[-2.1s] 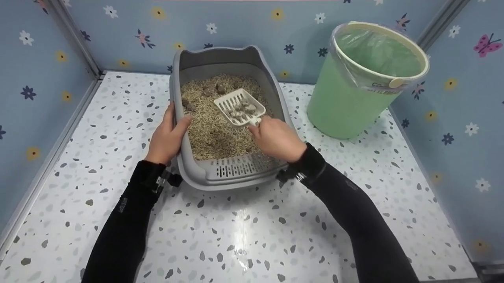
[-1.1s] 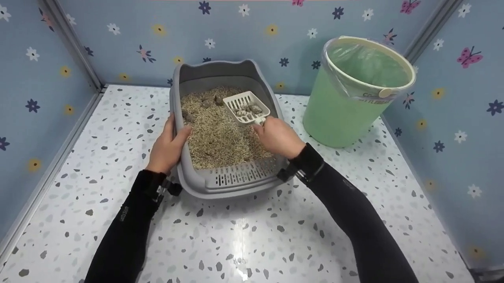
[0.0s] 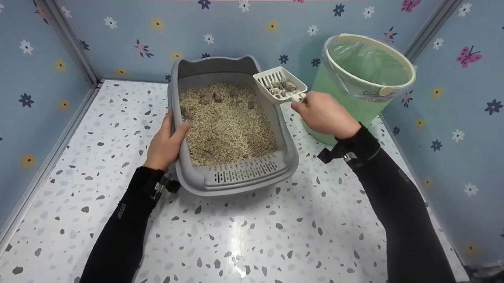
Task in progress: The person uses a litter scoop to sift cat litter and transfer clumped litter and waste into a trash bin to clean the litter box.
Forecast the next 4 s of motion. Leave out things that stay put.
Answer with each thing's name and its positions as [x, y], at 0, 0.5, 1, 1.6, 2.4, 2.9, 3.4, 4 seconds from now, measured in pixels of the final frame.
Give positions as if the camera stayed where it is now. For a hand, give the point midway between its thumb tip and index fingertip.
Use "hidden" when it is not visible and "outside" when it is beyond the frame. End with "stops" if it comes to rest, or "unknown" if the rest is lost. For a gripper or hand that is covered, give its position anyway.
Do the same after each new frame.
white slotted litter scoop: [280, 85] [307, 64] [351, 49] [357, 56] [355, 51] [344, 34] [257, 93] hidden
bunch of litter clumps: [282, 88] [309, 67] [352, 52] [359, 60] hidden hidden hidden hidden
right hand: [293, 107] [318, 87] [358, 70] [365, 74] [377, 68] [358, 58] [275, 93] [248, 82]

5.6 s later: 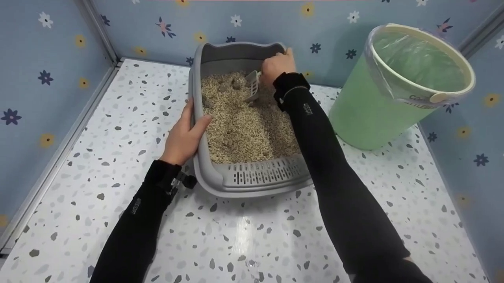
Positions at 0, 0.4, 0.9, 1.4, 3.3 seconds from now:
white slotted litter scoop: [252, 86] [239, 88] [233, 92] [234, 93] [252, 93]
right hand: [260, 74] [244, 85] [236, 96] [236, 99] [263, 115]

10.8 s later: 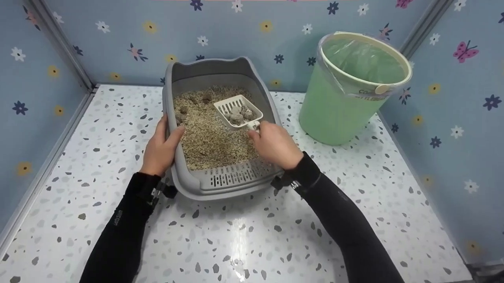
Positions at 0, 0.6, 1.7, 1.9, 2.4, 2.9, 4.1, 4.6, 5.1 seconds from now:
white slotted litter scoop: [238, 112] [248, 111] [345, 45] [351, 48] [355, 57] [352, 58] [273, 69] [249, 99] [254, 116]
bunch of litter clumps: [240, 115] [251, 114] [346, 48] [353, 50] [356, 60] hidden hidden hidden hidden
right hand: [249, 136] [261, 133] [350, 68] [358, 68] [369, 71] [375, 73] [294, 76] [260, 91] [246, 87]

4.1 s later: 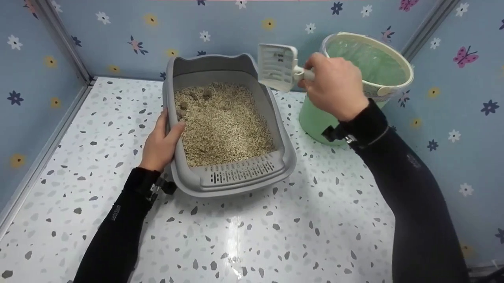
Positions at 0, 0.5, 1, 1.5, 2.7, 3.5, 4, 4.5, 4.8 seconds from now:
white slotted litter scoop: [277, 67] [251, 97] [255, 113] [244, 101] [212, 107] [210, 117] [197, 132] [192, 134] [189, 135]
right hand: [298, 75] [263, 89] [248, 84] [245, 78] [216, 98] [217, 115] [207, 130] unknown

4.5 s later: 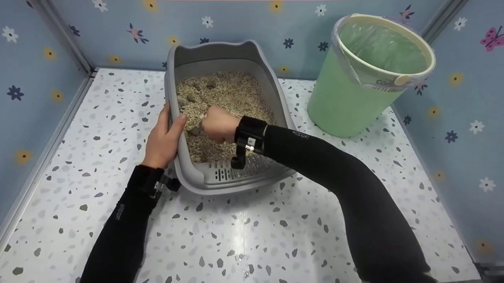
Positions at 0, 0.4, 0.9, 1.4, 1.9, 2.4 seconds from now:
white slotted litter scoop: [196, 128] [192, 129] [186, 111] [188, 101] [187, 109] [188, 92]

